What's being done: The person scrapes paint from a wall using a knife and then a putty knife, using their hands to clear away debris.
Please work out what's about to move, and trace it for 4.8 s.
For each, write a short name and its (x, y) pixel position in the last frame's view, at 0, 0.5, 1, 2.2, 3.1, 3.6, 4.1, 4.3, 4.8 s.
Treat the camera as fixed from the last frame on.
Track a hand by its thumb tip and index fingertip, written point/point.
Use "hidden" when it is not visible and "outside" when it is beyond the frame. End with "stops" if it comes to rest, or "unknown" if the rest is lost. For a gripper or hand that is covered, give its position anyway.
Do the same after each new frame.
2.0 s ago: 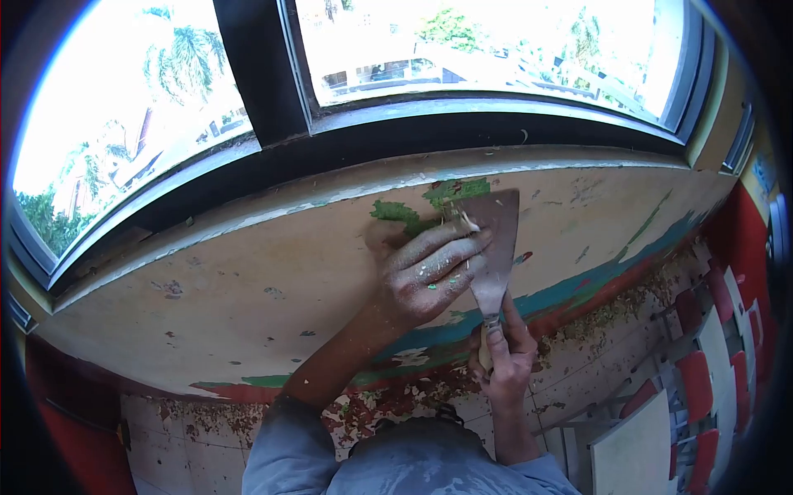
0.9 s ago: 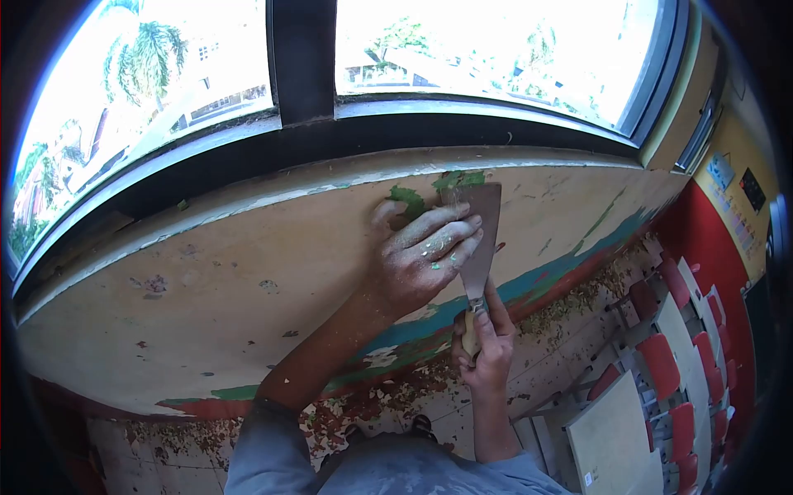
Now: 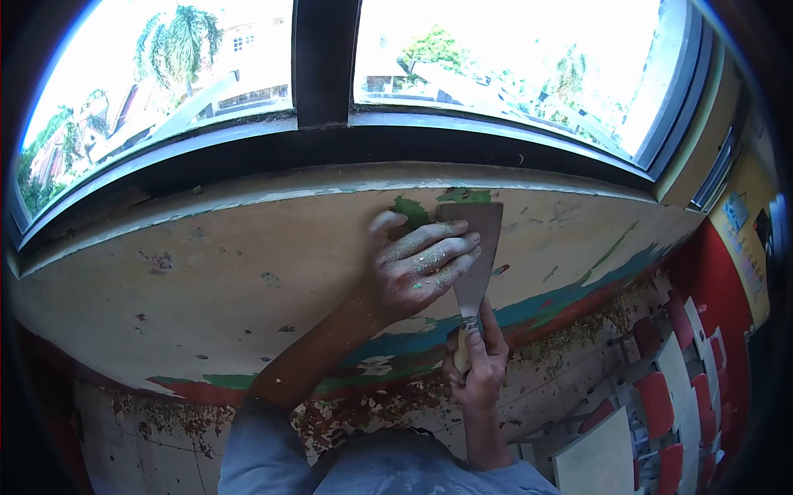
metal putty knife with pale handle: (472, 282) (472, 274) (479, 289) (486, 286) (497, 281) (501, 287) (506, 277) (512, 265) (500, 277)
left hand: (448, 271)/(470, 259) (448, 274)/(468, 255) (455, 289)/(471, 276) (464, 283)/(479, 269) (476, 277)/(489, 271) (485, 279)/(501, 268) (490, 272)/(505, 261) (492, 261)/(509, 249) (480, 273)/(497, 262)
right hand: (472, 332)/(477, 297) (469, 324)/(476, 288) (477, 334)/(482, 304) (484, 329)/(490, 298) (495, 325)/(498, 293) (498, 331)/(501, 301) (503, 323)/(508, 291) (511, 312)/(515, 281) (496, 325)/(504, 291)

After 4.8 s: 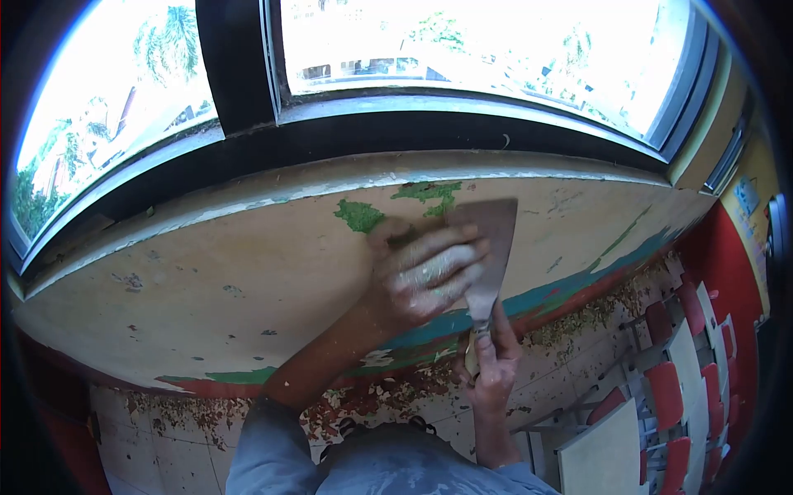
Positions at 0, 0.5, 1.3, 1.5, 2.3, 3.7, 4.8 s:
metal putty knife with pale handle: (484, 282) (476, 294) (472, 284) (470, 288) (471, 300) (464, 291) (436, 294)
left hand: (458, 280)/(477, 268) (452, 291)/(474, 276) (443, 282)/(460, 270) (444, 282)/(462, 266) (450, 294)/(467, 282) (435, 285)/(458, 272) (409, 280)/(428, 271)
right hand: (481, 335)/(492, 295) (473, 346)/(483, 308) (471, 340)/(483, 300) (470, 342)/(480, 300) (473, 347)/(480, 310) (465, 346)/(473, 306) (435, 349)/(451, 304)

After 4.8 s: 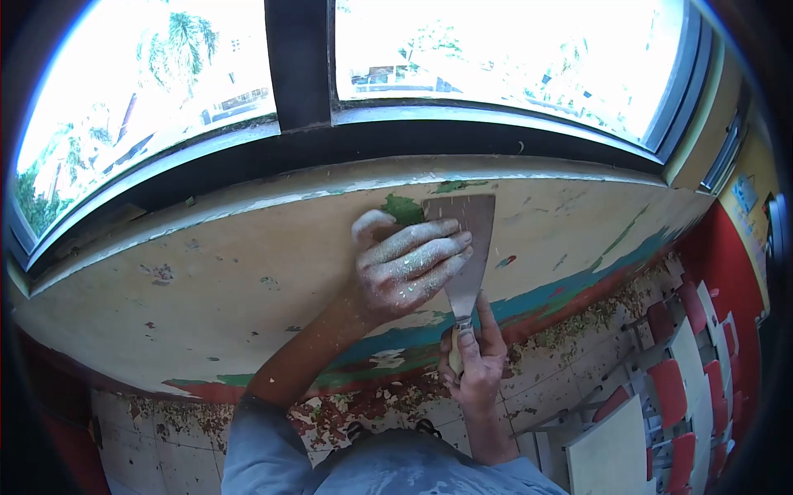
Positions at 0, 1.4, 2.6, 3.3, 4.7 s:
metal putty knife with pale handle: (465, 281) (479, 270) (503, 263) (499, 273) (511, 318)
left hand: (444, 267)/(461, 257) (453, 263)/(473, 258) (484, 258)/(499, 250) (482, 271)/(497, 258) (448, 297)/(465, 268)
right hand: (463, 332)/(474, 292) (477, 321)/(482, 283) (501, 309)/(505, 273) (496, 322)/(501, 285) (524, 349)/(534, 329)

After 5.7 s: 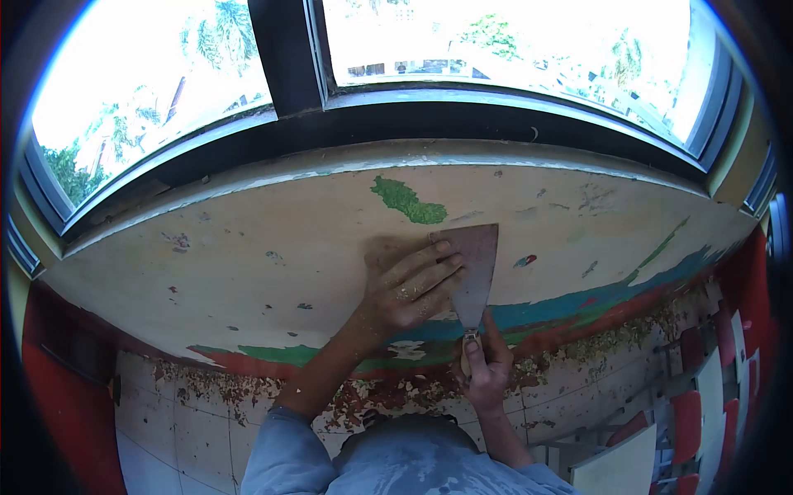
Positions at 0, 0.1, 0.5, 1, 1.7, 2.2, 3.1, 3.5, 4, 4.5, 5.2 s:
metal putty knife with pale handle: (471, 297) (472, 284) (472, 291) (479, 279) (474, 300) (463, 298) (455, 298) (461, 284) (468, 288) (470, 286) (449, 282)
left hand: (446, 287)/(457, 271) (446, 280)/(458, 265) (443, 276)/(453, 265) (453, 270)/(464, 261) (447, 284)/(459, 275) (434, 284)/(447, 276) (427, 278)/(440, 275) (429, 266)/(440, 261) (435, 271)/(449, 260) (439, 270)/(454, 261) (415, 261)/(424, 253)
right hand: (471, 341)/(483, 303) (469, 337)/(483, 299) (471, 341)/(482, 304) (479, 335)/(489, 299) (474, 344)/(486, 308) (465, 348)/(475, 312) (456, 347)/(470, 309) (460, 337)/(474, 299) (468, 335)/(482, 298) (468, 337)/(482, 299) (453, 333)/(468, 291)

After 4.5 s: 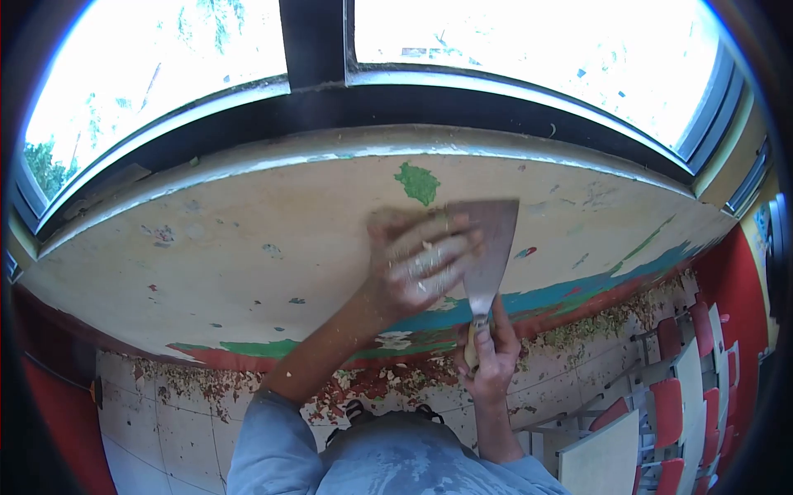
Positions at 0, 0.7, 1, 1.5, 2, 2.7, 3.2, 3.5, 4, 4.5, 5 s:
metal putty knife with pale handle: (483, 280) (464, 275) (466, 280) (460, 283) (458, 280) (446, 277) (455, 289) (464, 288) (469, 269) (466, 276) (458, 278)
left hand: (455, 263)/(472, 254) (432, 255)/(443, 246) (436, 261)/(445, 260) (426, 267)/(442, 257) (423, 266)/(441, 253) (417, 252)/(428, 243) (427, 270)/(442, 256) (435, 271)/(452, 260) (433, 256)/(454, 240) (424, 265)/(444, 247) (423, 267)/(438, 255)
right hand: (479, 330)/(491, 291) (466, 327)/(478, 284) (465, 329)/(478, 289) (461, 332)/(473, 291) (459, 338)/(472, 297) (446, 330)/(460, 290) (458, 337)/(469, 299) (465, 334)/(476, 295) (469, 325)/(481, 283) (465, 327)/(478, 284) (458, 333)/(470, 292)

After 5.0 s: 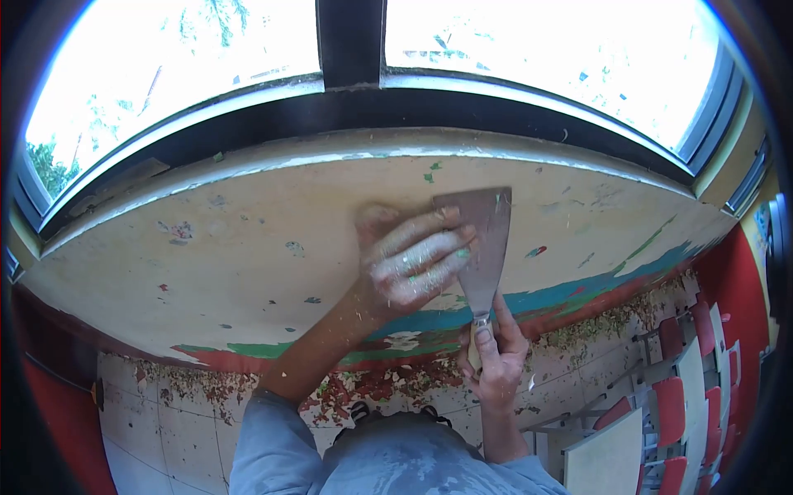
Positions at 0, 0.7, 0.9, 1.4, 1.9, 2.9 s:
metal putty knife with pale handle: (480, 275) (462, 275) (460, 278) (449, 274) (534, 312) (551, 354)
left hand: (447, 264)/(463, 252) (425, 258)/(442, 246) (425, 259)/(441, 247) (417, 259)/(430, 251) (442, 240)/(449, 187) (461, 354)/(457, 347)
right hand: (478, 328)/(488, 289) (461, 329)/(473, 289) (457, 330)/(471, 288) (447, 333)/(463, 290) (515, 347)/(532, 324) (541, 380)/(551, 367)

